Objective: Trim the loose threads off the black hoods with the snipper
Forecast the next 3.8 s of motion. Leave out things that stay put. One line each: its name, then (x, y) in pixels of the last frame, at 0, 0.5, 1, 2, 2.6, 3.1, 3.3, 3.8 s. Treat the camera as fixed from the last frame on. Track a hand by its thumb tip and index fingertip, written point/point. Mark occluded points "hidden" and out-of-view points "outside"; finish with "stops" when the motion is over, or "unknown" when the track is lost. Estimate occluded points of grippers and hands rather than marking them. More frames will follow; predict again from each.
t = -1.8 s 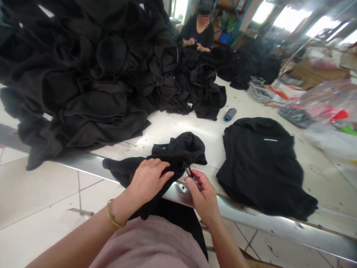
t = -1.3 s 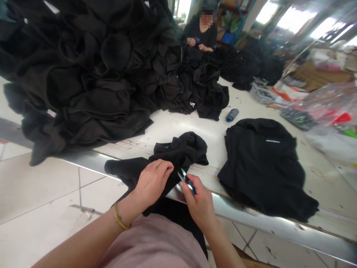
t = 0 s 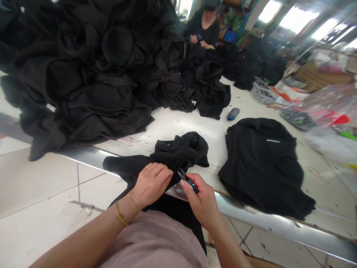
blue-handled thread snipper: (189, 181) (185, 181) (185, 182) (200, 167) (189, 170) (188, 173) (191, 175) (207, 169)
black fabric hood: (166, 162) (166, 163) (167, 162) (171, 162) (177, 171) (176, 173) (177, 172) (160, 165)
left hand: (170, 174)/(171, 175) (168, 174)/(171, 175) (168, 174)/(171, 175) (174, 166)/(174, 165) (181, 167)/(180, 164) (175, 171)/(176, 170) (174, 173)/(178, 173) (142, 149)/(138, 140)
right hand: (185, 181)/(183, 178) (180, 182)/(178, 180) (181, 182)/(179, 181) (200, 171)/(197, 165) (188, 171)/(185, 168) (185, 176)/(183, 172) (188, 175)/(185, 174) (199, 167)/(199, 162)

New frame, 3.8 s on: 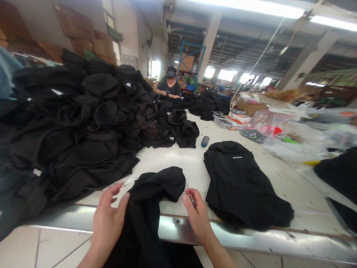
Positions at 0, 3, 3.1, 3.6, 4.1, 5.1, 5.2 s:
blue-handled thread snipper: (191, 197) (217, 158) (209, 158) (182, 205) (188, 221) (182, 202) (182, 207)
black fabric hood: (148, 205) (164, 196) (165, 182) (166, 185) (166, 189) stops
left hand: (129, 192)/(125, 185) (127, 170)/(135, 174) (125, 167)/(132, 170) (174, 205)/(176, 200) (164, 193)/(165, 195) (161, 196)/(161, 201) (162, 196)/(162, 202)
right hand: (183, 196)/(183, 192) (206, 152)/(210, 152) (202, 156)/(203, 153) (175, 204)/(177, 198) (179, 218)/(178, 212) (180, 206)/(177, 200) (174, 210)/(176, 198)

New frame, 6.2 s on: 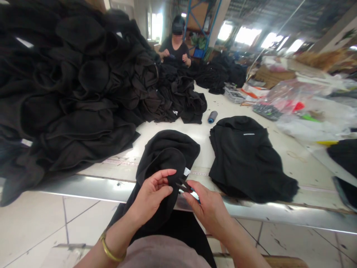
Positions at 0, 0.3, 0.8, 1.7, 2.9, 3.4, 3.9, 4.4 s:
blue-handled thread snipper: (188, 189) (190, 190) (190, 190) (197, 194) (200, 191) (217, 182) (202, 183) (221, 174)
black fabric hood: (165, 168) (165, 169) (165, 169) (166, 171) (167, 169) (158, 169) (159, 170) (172, 174)
left hand: (174, 188)/(175, 172) (173, 188)/(175, 173) (173, 190)/(176, 176) (178, 192)/(179, 177) (179, 194)/(183, 181) (133, 174)/(133, 160) (162, 184)/(169, 173) (166, 196)/(173, 188)
right hand: (186, 192)/(184, 183) (187, 193)/(185, 185) (186, 195)/(185, 187) (188, 197)/(191, 183) (191, 180)/(188, 176) (205, 176)/(208, 171) (191, 181)/(191, 174) (207, 171)/(210, 170)

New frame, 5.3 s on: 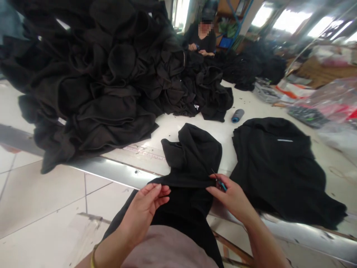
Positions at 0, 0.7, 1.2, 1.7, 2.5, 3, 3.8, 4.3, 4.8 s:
blue-handled thread snipper: (220, 183) (187, 194) (185, 195) (224, 189) (174, 222) (209, 195) (242, 170) (224, 195) (186, 171)
black fabric hood: (189, 175) (191, 171) (191, 171) (190, 170) (188, 166) (186, 164) (184, 160) (177, 169) (177, 171)
left hand: (161, 185)/(163, 188) (176, 191)/(178, 195) (177, 195)/(182, 195) (156, 177)/(161, 178) unknown
right hand: (210, 186)/(211, 176) (182, 198)/(184, 196) (181, 197)/(184, 197) (220, 182)/(213, 180) (173, 214)/(169, 196) unknown

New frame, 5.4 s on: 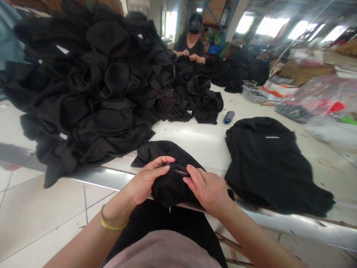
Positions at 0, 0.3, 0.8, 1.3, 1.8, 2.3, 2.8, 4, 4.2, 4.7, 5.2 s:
blue-handled thread snipper: (182, 172) (190, 170) (216, 177) (225, 194) (217, 183) (240, 155) (276, 111) (225, 171) (230, 171) (211, 173) outside
black fabric hood: (172, 174) (172, 175) (181, 175) (178, 178) (174, 178) (188, 87) (201, 154) (171, 195) (172, 195) (172, 192) (244, 175)
left hand: (170, 167)/(173, 160) (172, 168)/(174, 161) (161, 167)/(168, 174) (153, 185)/(148, 178) (144, 193)/(144, 187) (125, 120)/(135, 115) (141, 117)/(152, 116) (149, 154)/(149, 153) (151, 148)/(152, 145) (162, 155)/(154, 146) (240, 135)/(230, 131)
right hand: (187, 179)/(185, 167) (195, 176)/(191, 169) (210, 178)/(210, 175) (225, 198)/(220, 191) (213, 187)/(212, 184) unknown

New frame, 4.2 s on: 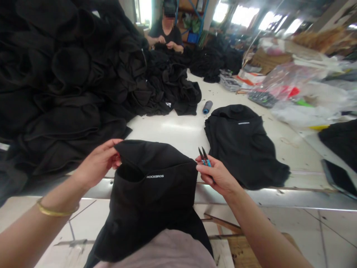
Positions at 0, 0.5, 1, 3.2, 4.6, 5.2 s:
blue-handled thread snipper: (205, 159) (191, 163) (320, 135) (185, 177) (198, 175) (167, 200)
black fabric hood: (152, 192) (155, 187) (222, 157) (245, 147) stops
black fabric hood: hidden hidden hidden (84, 129) (151, 123) (154, 166)
left hand: (122, 147)/(124, 143) (139, 153)/(131, 144) (203, 123)/(196, 120) (101, 126)/(106, 126) (166, 162)/(168, 160) (154, 161)/(148, 147)
right hand: (199, 166)/(200, 160) (186, 165)/(190, 159) (290, 139)/(289, 136) (176, 173)/(173, 181) (194, 163)/(186, 169) (162, 204)/(158, 203)

